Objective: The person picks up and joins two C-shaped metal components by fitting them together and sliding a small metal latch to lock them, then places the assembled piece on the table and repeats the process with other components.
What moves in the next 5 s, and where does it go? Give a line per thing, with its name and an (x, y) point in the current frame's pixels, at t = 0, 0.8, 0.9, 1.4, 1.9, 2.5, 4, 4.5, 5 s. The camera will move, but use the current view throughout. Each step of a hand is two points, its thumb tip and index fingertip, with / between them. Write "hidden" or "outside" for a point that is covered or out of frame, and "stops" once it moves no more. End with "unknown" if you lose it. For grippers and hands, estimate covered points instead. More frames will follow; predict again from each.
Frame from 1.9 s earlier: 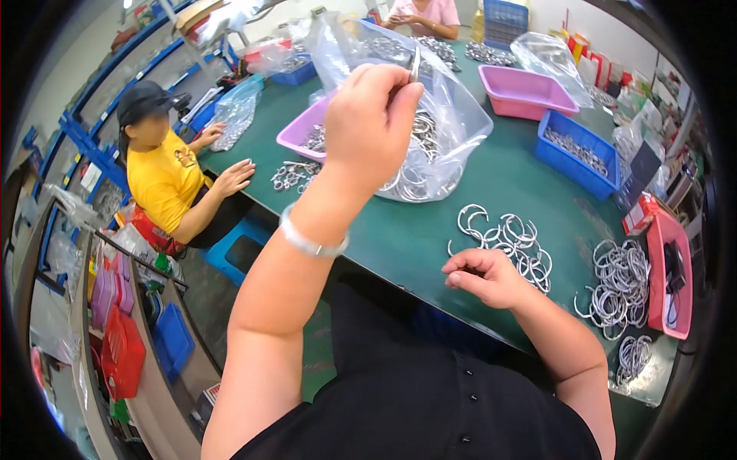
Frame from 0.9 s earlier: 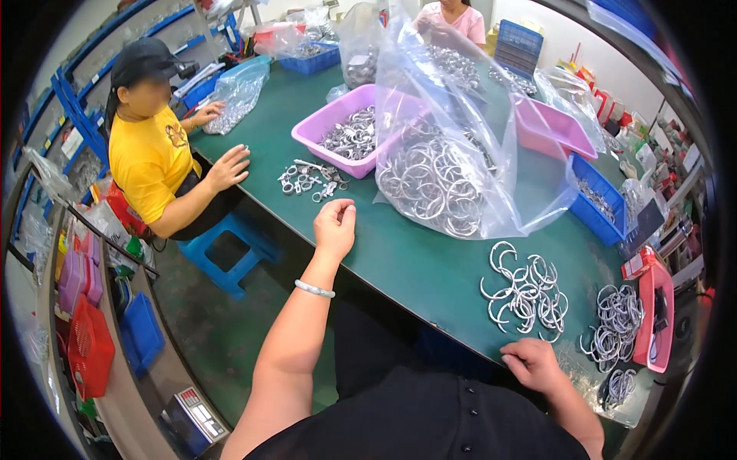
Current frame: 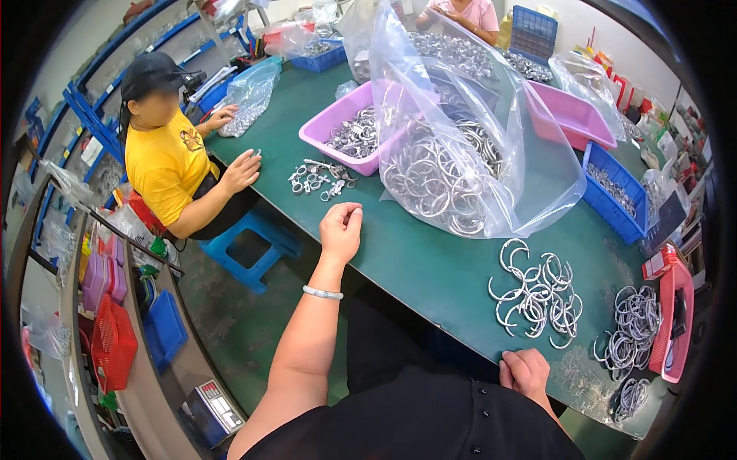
silver C-shaped metal bangle: hidden hidden hidden hidden hidden hidden (301, 249) (285, 241) (283, 235)
left hand: (359, 210)/(359, 207) (358, 209)/(358, 206) (358, 209)/(358, 206) (301, 177)/(303, 174) (257, 133)/(266, 139) (238, 158)/(249, 156) (340, 268)/(359, 244) (336, 263)/(353, 244) (329, 257)/(348, 241)
right hand: (506, 362)/(508, 357) (505, 364)/(508, 357) (505, 364)/(508, 357) (517, 361)/(518, 355) (521, 363)/(527, 354) (539, 373)/(543, 367) (367, 262)/(365, 256) (355, 254)/(356, 254) (350, 251)/(352, 251)

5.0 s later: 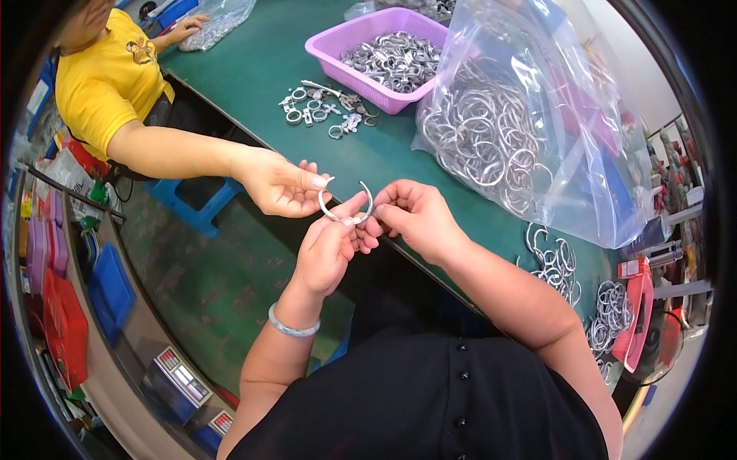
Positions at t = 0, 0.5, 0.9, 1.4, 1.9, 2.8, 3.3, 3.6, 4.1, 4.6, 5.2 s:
silver C-shaped metal bangle: (346, 204) (243, 32) stops
silver C-shaped metal bangle: hidden hidden (568, 265) (564, 287) (541, 291) (545, 295) (541, 293) (539, 292) (536, 298) (544, 311) (543, 328)
left hand: (350, 217)/(368, 194) (272, 166)/(308, 150) (402, 231)/(413, 224) (515, 284)/(516, 277) (534, 279)/(535, 287) (536, 295)/(537, 288) (529, 285)/(530, 281) (524, 285)/(525, 280) (518, 286)/(527, 276) (535, 304)/(550, 294) (517, 327)/(544, 330)
right hand: (377, 210)/(377, 209) (500, 273)/(497, 265) (568, 275)/(569, 265) (558, 301)/(564, 296) (558, 305)/(555, 288) (553, 313)/(558, 297) (554, 312)/(557, 299) (553, 313)/(557, 299) (550, 325)/(560, 319) (547, 316)/(553, 311) (553, 316)/(562, 312)

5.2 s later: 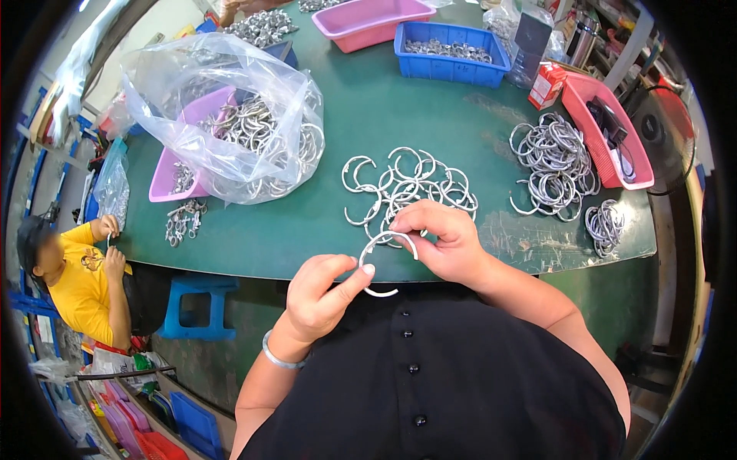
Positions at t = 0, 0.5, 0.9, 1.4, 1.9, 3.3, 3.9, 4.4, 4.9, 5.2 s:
silver C-shaped metal bangle: (109, 239) (109, 239) (109, 239) (109, 239) (109, 239) (109, 239) (179, 275) (194, 289) (265, 280) (277, 293)
silver C-shaped metal bangle: (386, 261) (360, 235) (361, 235) (356, 231) (361, 238) hidden hidden hidden hidden hidden
left hand: (355, 279)/(369, 268) (335, 248)/(350, 252) (330, 246)/(348, 251) (321, 239)/(340, 244) (339, 256)/(356, 252) (303, 288)/(315, 291) (186, 279)/(186, 270) (193, 271)/(189, 260) (277, 267)/(278, 250) (319, 277)/(316, 260)
right hand: (404, 238)/(398, 230) (398, 231)/(387, 237) (400, 231)/(388, 238) (390, 227)/(385, 240) (389, 232)/(391, 244) (378, 283)/(372, 276) (378, 282)/(371, 274) (375, 293)/(369, 281) (554, 162)/(573, 125) (550, 163)/(561, 127)

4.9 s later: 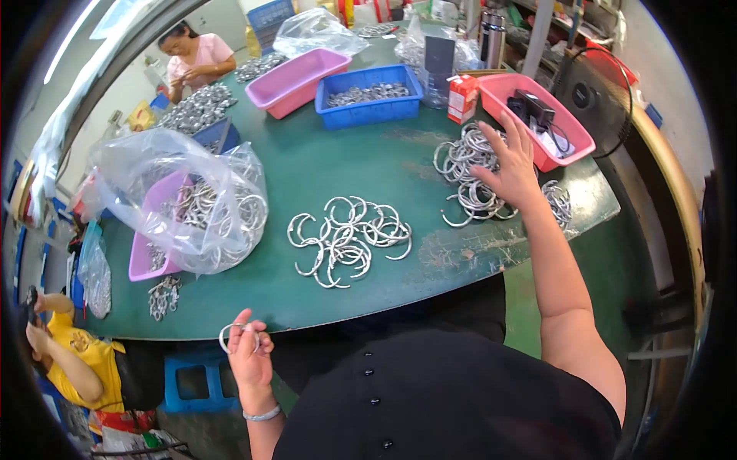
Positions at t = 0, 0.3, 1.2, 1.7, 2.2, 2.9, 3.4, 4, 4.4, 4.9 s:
silver C-shaped metal bangle: (238, 338) (240, 350) (269, 367) (280, 368) (359, 328) (453, 181) (443, 158) hidden hidden hidden
bunch of silver metal bangles: (470, 149) (470, 149) (470, 149) (470, 149) (470, 149) (470, 149) (459, 160) (466, 155) (466, 148) (463, 127)
left hand: (248, 326)/(247, 312) (285, 329)/(281, 315) (310, 337)/(309, 327) (324, 337)/(324, 327) (369, 329)/(366, 311) (426, 185)/(424, 179) (431, 163)/(429, 168) (466, 146)/(436, 154) (449, 139)/(451, 144) (449, 110)/(453, 116)
right hand: (476, 169)/(483, 128) (477, 171)/(477, 133) (478, 160)/(484, 128) (474, 161)/(478, 129) (473, 166)/(481, 124) (476, 126)/(472, 125) (470, 136)/(469, 127) (474, 151)/(485, 132) (466, 144)/(477, 118) (466, 98)/(470, 78)

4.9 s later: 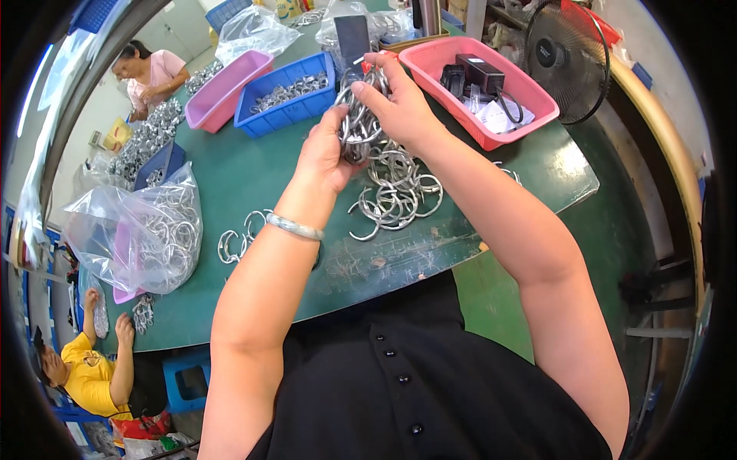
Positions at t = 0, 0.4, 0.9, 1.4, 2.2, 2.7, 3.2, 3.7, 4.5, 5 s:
bunch of silver metal bangles: (360, 118) (355, 109) (362, 131) (323, 102) (209, 204) (121, 341) (102, 325) (122, 315) stops
left hand: (341, 103)/(352, 107) (337, 92)/(347, 94) (336, 114)/(349, 113) (298, 84)/(315, 86) (170, 187)/(187, 176) (104, 335)/(105, 327) (91, 323)/(94, 318) (112, 308)/(118, 309) (165, 345)/(165, 340) (165, 352)/(168, 346)
right hand: (350, 86)/(363, 59) (351, 71)/(367, 51) (396, 140)/(396, 112) (372, 101)/(379, 94) (234, 186)/(245, 193) (128, 327)/(138, 323) (105, 317)/(113, 314) (116, 316)/(119, 313) (179, 321)/(177, 321) (181, 343)/(164, 337)

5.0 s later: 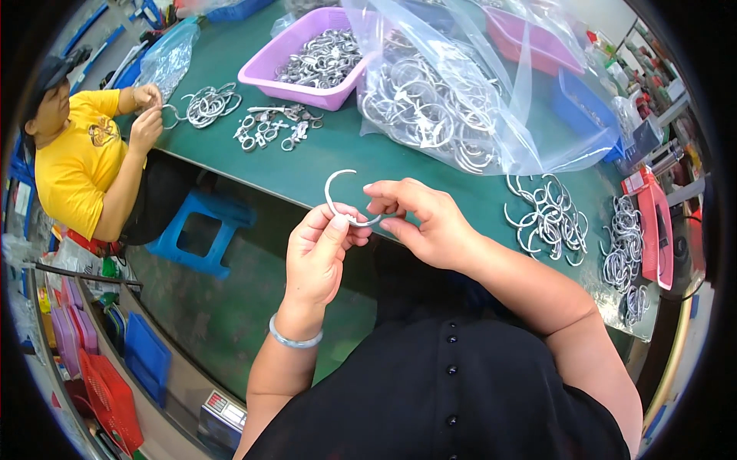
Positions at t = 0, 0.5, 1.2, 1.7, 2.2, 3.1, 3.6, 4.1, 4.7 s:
silver C-shaped metal bangle: (354, 201) (375, 199) (453, 214) (214, 167) (195, 144) (383, 146) stops
silver C-shaped metal bangle: hidden hidden hidden hidden hidden (579, 249) (588, 217) (587, 201) (591, 236)
left hand: (339, 212)/(350, 207) (365, 215)/(378, 210) (469, 255)/(482, 239) (217, 172)/(222, 169) (184, 132)/(189, 137) outside/(626, 343) unknown
right hand: (386, 221)/(370, 191) (412, 225)/(404, 194) (521, 267)/(535, 258) (536, 288)/(539, 279) (534, 286)/(538, 274) (575, 266)/(582, 256) (594, 232)/(595, 230) (593, 217)/(590, 217) (596, 238)/(594, 241)

